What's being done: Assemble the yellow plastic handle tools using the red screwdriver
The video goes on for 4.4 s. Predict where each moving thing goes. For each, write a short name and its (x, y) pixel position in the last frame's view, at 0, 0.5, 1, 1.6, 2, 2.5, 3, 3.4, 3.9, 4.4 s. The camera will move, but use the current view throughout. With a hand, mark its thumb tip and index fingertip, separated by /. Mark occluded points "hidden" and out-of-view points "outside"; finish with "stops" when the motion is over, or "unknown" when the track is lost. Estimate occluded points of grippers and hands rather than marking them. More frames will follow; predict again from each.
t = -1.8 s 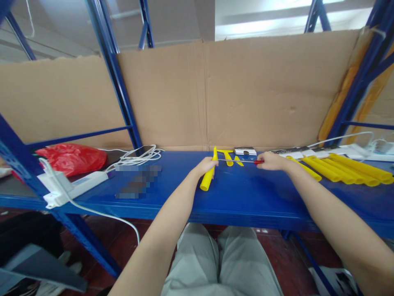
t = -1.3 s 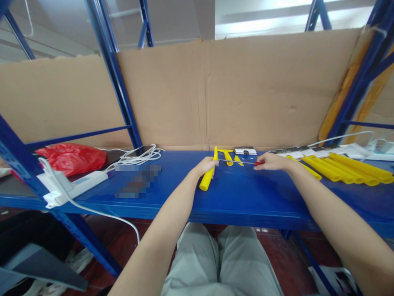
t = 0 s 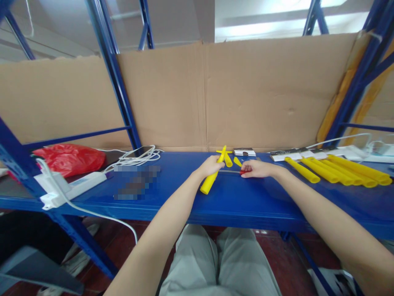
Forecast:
left hand: (222, 166)/(225, 164) (229, 168)/(234, 165) (230, 170)/(234, 168) (230, 170)/(234, 170) (231, 169)/(233, 170) (222, 163)/(225, 160) (226, 165)/(227, 161) (227, 166)/(229, 162) (225, 166)/(226, 162) (211, 162)/(208, 154)
right hand: (240, 176)/(241, 174) (234, 160)/(231, 161) (234, 163)/(234, 163) (237, 164)/(237, 166) (239, 163)/(238, 165) (248, 158)/(247, 159) (256, 163)/(254, 165) (254, 161)/(253, 163) (253, 155)/(252, 158) (243, 174)/(244, 174)

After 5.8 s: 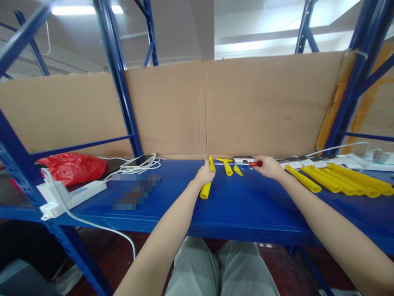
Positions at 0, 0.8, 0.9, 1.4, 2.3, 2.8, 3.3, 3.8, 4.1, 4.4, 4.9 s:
right hand: (255, 166)/(253, 165) (254, 166)/(253, 165) (254, 166)/(253, 166) (254, 167)/(253, 167) (254, 166)/(253, 166) (253, 167)/(252, 168) (253, 165)/(254, 165) (254, 168)/(253, 167) (253, 168)/(254, 169) (254, 170)/(255, 170) (255, 172)/(256, 172)

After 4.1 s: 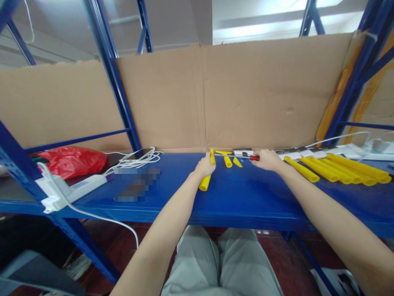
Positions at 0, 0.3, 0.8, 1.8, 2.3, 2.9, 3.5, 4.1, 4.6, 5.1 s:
right hand: (253, 160)/(253, 161) (253, 162)/(254, 162) (254, 164)/(255, 164) (251, 165)/(253, 167) stops

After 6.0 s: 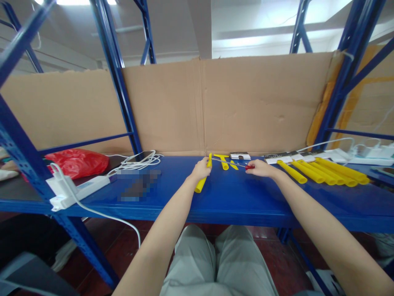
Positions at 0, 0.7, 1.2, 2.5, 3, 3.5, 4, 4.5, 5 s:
red screwdriver: (244, 166) (244, 166) (244, 165) (233, 175) stops
right hand: (246, 171)/(249, 172) (248, 170)/(248, 168) (248, 165)/(248, 165) (224, 173)/(222, 168) (213, 159)/(213, 161) (218, 160)/(216, 161) (246, 161)/(246, 161) (249, 163)/(248, 164) (249, 164)/(247, 165)

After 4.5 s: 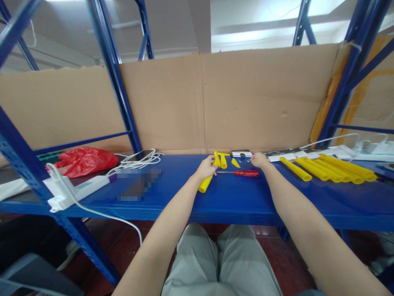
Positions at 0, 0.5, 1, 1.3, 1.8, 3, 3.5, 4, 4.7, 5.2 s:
thin metal scraper blade: hidden hidden hidden hidden (224, 151) (259, 159) (259, 163) stops
left hand: (217, 166)/(218, 156) (216, 166)/(217, 156) (216, 162)/(214, 152) (219, 158)/(216, 152) (219, 158)/(218, 151) (218, 156)/(214, 151) (217, 158)/(215, 151) stops
right hand: (251, 161)/(250, 162) (252, 162)/(249, 163) (238, 154)/(236, 155) (228, 159)/(227, 160) (229, 157)/(232, 157) (258, 157)/(261, 155) (258, 164)/(261, 161) (259, 164)/(260, 162) (259, 166)/(259, 164) (253, 163)/(258, 164)

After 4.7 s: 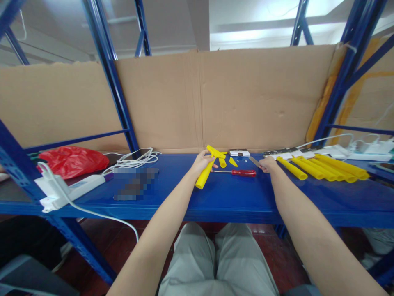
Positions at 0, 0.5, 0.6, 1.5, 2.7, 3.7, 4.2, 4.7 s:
yellow plastic clamp plate: hidden hidden hidden (224, 158) (228, 156) (234, 158) (234, 167) (234, 170)
left hand: (217, 157)/(213, 150) (216, 158)/(214, 151) (216, 158)/(214, 151) (215, 166)/(224, 163) (217, 167)/(229, 164) (213, 166)/(222, 164) (214, 169)/(223, 166) (213, 169)/(223, 167)
right hand: (256, 165)/(256, 163) (250, 162)/(255, 163) (250, 162)/(255, 164) (225, 163)/(230, 165) (228, 152)/(230, 156) (231, 155)/(232, 156) (230, 164)/(232, 167) (229, 168)/(235, 171)

